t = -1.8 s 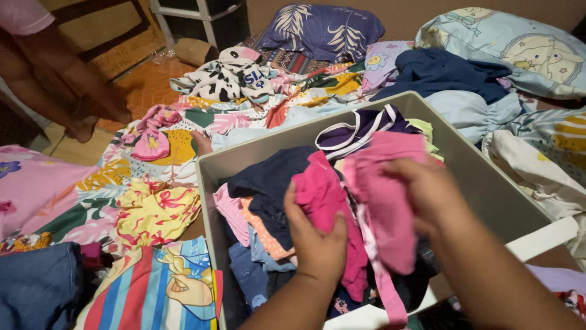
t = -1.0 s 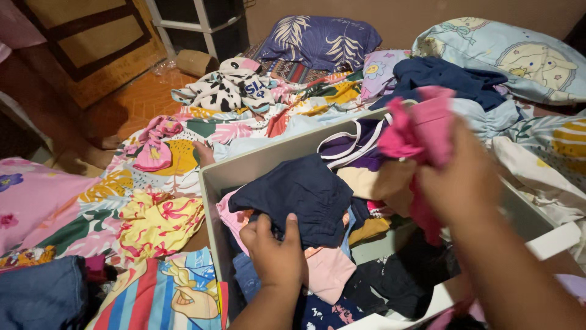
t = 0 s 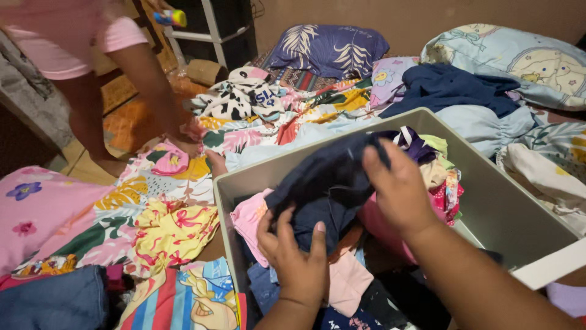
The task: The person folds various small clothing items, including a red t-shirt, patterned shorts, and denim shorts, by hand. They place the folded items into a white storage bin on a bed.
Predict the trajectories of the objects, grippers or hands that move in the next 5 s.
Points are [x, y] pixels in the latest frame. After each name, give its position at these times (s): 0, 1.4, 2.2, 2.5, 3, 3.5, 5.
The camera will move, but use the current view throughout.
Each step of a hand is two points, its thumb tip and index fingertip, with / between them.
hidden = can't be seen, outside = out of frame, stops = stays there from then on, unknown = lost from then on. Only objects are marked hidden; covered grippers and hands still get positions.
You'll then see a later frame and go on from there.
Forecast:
navy shorts: [325, 188] [357, 244] [334, 234] [338, 232] [336, 235] [342, 237] [390, 193]
left hand: [320, 228]/[289, 207] [339, 205]/[323, 184] [277, 194]/[266, 191] [272, 193]/[261, 190] [272, 201]/[263, 193] [286, 219]/[299, 196] [313, 185]/[317, 168]
right hand: [367, 153]/[356, 147] [374, 246]/[343, 206] [371, 193]/[382, 179] [385, 179]/[392, 168] [390, 177]/[392, 174] [387, 187]/[389, 179] [455, 109]/[450, 104]

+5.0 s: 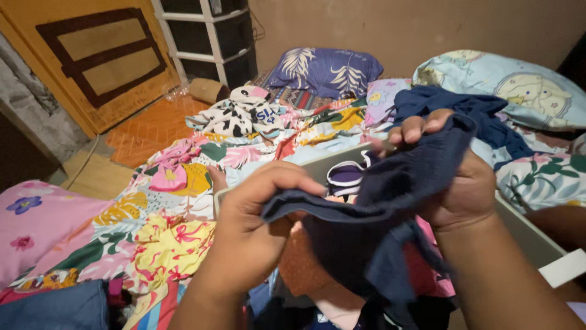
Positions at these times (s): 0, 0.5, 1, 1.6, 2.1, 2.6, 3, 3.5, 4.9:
navy shorts: [380, 215] [358, 246] [351, 247] [309, 241] [213, 266] outside outside [49, 320] [49, 320]
orange dotted shorts: [302, 264] [302, 264] [302, 264] [302, 264] [302, 264] [302, 264] [302, 264] [284, 243] [318, 232]
left hand: [313, 208]/[315, 193] [320, 217]/[331, 182] [334, 282]/[328, 219] [289, 209]/[328, 206] [162, 203]/[210, 179] outside outside/[8, 293] [303, 256]/[264, 237] [273, 238]/[297, 228]
right hand: [438, 139]/[433, 135] [357, 199]/[349, 149] [372, 189]/[343, 153] [362, 269]/[334, 253] [258, 218]/[248, 201] [41, 300]/[114, 246] outside/[87, 282] [341, 220]/[340, 215] [392, 214]/[404, 192]

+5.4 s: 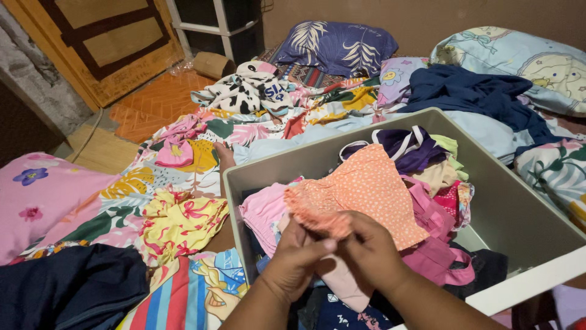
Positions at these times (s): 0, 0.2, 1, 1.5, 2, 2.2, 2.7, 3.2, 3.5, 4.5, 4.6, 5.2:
orange dotted shorts: [357, 200] [367, 198] [368, 198] [324, 205] [335, 188] [317, 145] [332, 191] [314, 234] [310, 226] [89, 284] [96, 293] [60, 287]
left hand: [330, 246]/[324, 206] [341, 241]/[329, 207] [332, 228]/[329, 214] [242, 185]/[251, 174] [280, 171]/[290, 170] [346, 177]/[323, 139] [328, 208]/[300, 153] [265, 193]/[305, 184] [280, 205]/[300, 180] [28, 285]/outside [51, 289]/outside [244, 218]/[239, 196]
right hand: [338, 233]/[330, 223] [359, 212]/[356, 215] [347, 230]/[345, 220] [426, 144]/[421, 148] [385, 165]/[377, 148] [338, 204]/[320, 162] [342, 170]/[348, 139] [353, 215]/[343, 219] [354, 216]/[329, 218] [39, 295]/[66, 267] [59, 301]/[104, 270] [257, 204]/[247, 197]

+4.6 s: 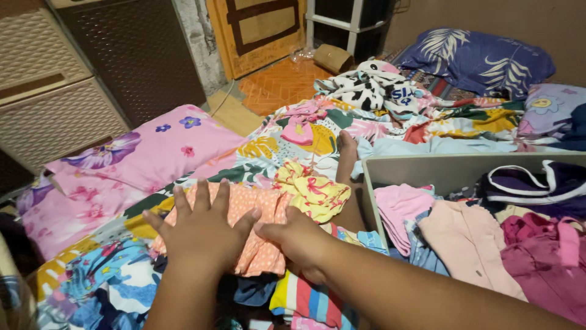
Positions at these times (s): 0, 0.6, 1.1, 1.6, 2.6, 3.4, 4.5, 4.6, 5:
pink strappy top: [548, 270] [548, 270] [548, 270] outside [549, 238] [468, 240] [498, 200] stops
magenta garment: [526, 227] [526, 227] [526, 227] [526, 227] [526, 227] [542, 240] [466, 213] stops
orange dotted shorts: [233, 227] [223, 215] stops
pale peach-pink garment: [467, 246] [467, 246] [519, 270] [512, 269] [474, 232] [519, 310] hidden hidden hidden
left hand: [251, 212]/[219, 177] [410, 207]/[406, 186] [482, 239]/[472, 205] [477, 235]/[445, 212] [431, 210]/[439, 199] [443, 220]/[430, 204] [427, 210]/[443, 208] [448, 212]/[448, 211] [436, 212]/[439, 211]
right hand: [258, 223]/[275, 211] [456, 198]/[432, 189] [515, 260]/[516, 246] [526, 261]/[541, 255] [534, 223]/outside [526, 253]/[528, 232] [439, 251]/[454, 210] [443, 251]/[452, 215] [451, 251]/[459, 217]

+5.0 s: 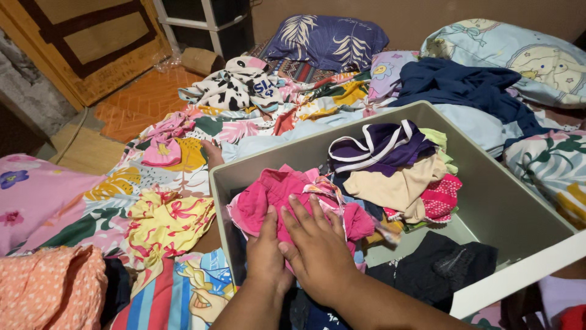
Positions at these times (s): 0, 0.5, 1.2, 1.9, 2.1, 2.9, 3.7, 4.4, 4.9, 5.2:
pink strappy top: [311, 180] [314, 179] [289, 143] [155, 225] [146, 231] stops
magenta garment: [288, 204] [288, 201] [260, 173] [123, 220] [136, 207] stops
light blue denim shorts: [331, 234] [331, 234] [331, 234] [331, 234] [331, 234] [324, 225] [322, 243] [342, 198] [307, 217] [286, 200]
left hand: [270, 209]/[279, 204] [279, 207]/[284, 204] [260, 186]/[224, 156] [144, 224]/[184, 214] [170, 212]/[158, 223] [322, 237]/[305, 226] [265, 209]/[321, 205] [281, 205]/[326, 202] [249, 213]/[314, 205] [256, 203]/[284, 194]
right hand: [283, 246]/[285, 208] [284, 247]/[287, 206] [270, 229]/[271, 180] [159, 242]/[163, 241] [190, 229]/[187, 231] [334, 214]/[339, 192] [366, 188]/[319, 147] [401, 134]/[405, 106] [294, 223]/[285, 204] [269, 251]/[270, 200]

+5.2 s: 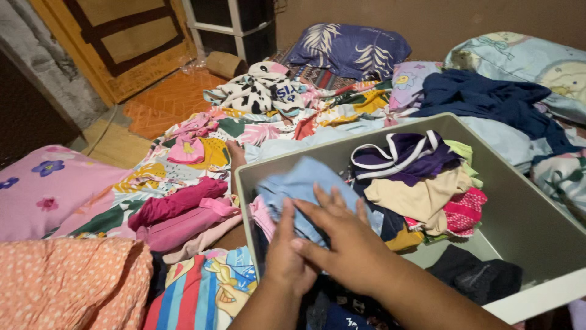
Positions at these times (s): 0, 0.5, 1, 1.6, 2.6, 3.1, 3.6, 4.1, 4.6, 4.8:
light blue denim shorts: [311, 202] [37, 243] [82, 295] stops
blue floral shorts: [302, 243] [302, 243] [302, 243] [344, 215] [271, 214] [82, 251] [70, 240] stops
black patterned garment: hidden [292, 290] [292, 290] [292, 290] [292, 290] [292, 290] [292, 290] [350, 247] [380, 256] [370, 252]
left hand: [284, 202]/[310, 196] [70, 289]/[40, 245] [128, 288]/[14, 277] [329, 240]/[304, 208] [238, 207]/[224, 166] [95, 254]/[46, 225] [311, 152]/[287, 138] [340, 258]/[328, 238] [368, 281]/[344, 242] [343, 259]/[342, 239]
right hand: [296, 248]/[298, 201] outside/[28, 254] outside/[52, 286] [338, 242]/[341, 228] [302, 210]/[292, 188] [99, 312]/[120, 224] [304, 179]/[277, 171] [364, 273]/[359, 231] [389, 260]/[393, 235] [383, 246]/[394, 217]

